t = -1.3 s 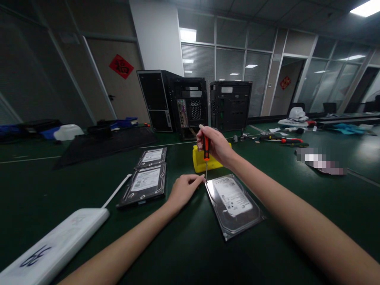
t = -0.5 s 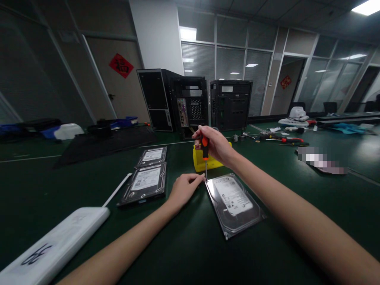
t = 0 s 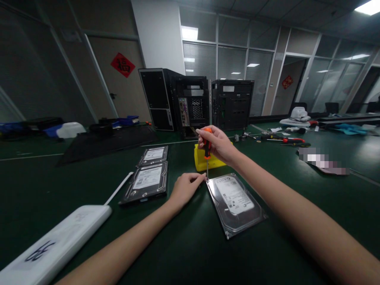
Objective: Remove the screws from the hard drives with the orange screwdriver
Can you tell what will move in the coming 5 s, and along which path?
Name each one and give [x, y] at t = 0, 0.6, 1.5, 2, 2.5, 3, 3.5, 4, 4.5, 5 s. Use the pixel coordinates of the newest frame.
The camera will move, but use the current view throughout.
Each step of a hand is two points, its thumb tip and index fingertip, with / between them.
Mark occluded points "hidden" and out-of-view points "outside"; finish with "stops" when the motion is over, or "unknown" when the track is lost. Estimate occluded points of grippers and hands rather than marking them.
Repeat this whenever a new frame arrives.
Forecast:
right hand: [199, 132]/[203, 132] [202, 127]/[196, 135] [204, 127]/[198, 138] [199, 132]/[198, 138] [206, 127]/[203, 136] stops

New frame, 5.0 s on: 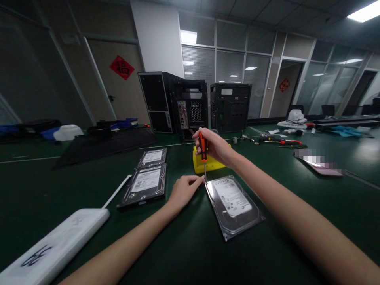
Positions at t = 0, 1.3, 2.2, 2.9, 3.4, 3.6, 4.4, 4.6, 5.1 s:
right hand: [202, 130]/[195, 137] [199, 130]/[197, 137] [200, 130]/[200, 136] [204, 129]/[198, 135] [201, 133]/[200, 133] [206, 129]/[199, 135] [203, 130]/[197, 134] [203, 131]/[196, 135] [197, 137]/[200, 136]

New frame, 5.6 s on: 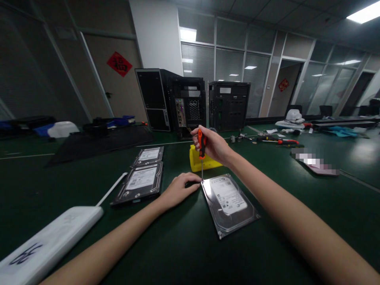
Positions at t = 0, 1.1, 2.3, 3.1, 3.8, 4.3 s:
right hand: [200, 127]/[195, 135] [199, 130]/[197, 135] [196, 133]/[200, 137] [194, 133]/[198, 136] [197, 131]/[200, 136] [201, 127]/[190, 137]

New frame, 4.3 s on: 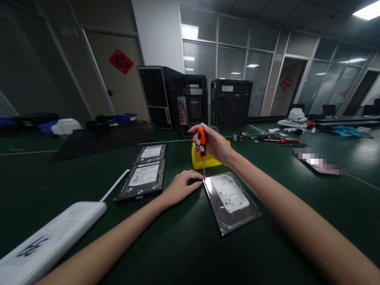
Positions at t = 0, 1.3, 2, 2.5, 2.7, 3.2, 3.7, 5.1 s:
right hand: [204, 124]/[193, 134] [195, 135]/[201, 134] [201, 126]/[199, 133] [192, 128]/[188, 133] [191, 129]/[185, 137] [204, 138]/[202, 136] [200, 145]/[193, 138] [189, 132]/[196, 143]

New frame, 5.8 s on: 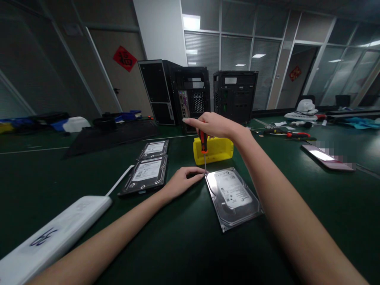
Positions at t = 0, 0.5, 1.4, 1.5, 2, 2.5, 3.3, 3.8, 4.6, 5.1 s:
orange and black screwdriver: [204, 147] [203, 147] [200, 146] [200, 147] [199, 148] [198, 147] stops
right hand: [186, 123]/[201, 136] [187, 120]/[199, 135] [186, 128]/[196, 135] [184, 130]/[197, 136] [179, 134]/[192, 138] [182, 122]/[186, 137] [182, 125]/[190, 136] [179, 130]/[181, 137] [183, 126]/[184, 137] [176, 132]/[179, 136]

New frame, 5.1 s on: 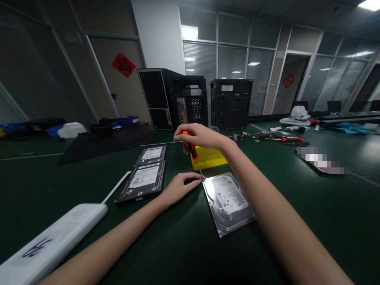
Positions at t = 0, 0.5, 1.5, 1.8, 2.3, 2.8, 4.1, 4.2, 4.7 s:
orange and black screwdriver: [194, 153] [194, 153] [193, 153] [193, 154] [193, 154] [194, 154] [238, 155] [247, 165] [249, 177]
right hand: [175, 139]/[177, 143] [182, 133]/[184, 142] [179, 131]/[186, 142] [175, 134]/[180, 145] [174, 138]/[179, 143] [180, 135]/[181, 143] [233, 156]/[231, 157] [241, 167]/[238, 164] [249, 182]/[239, 170]

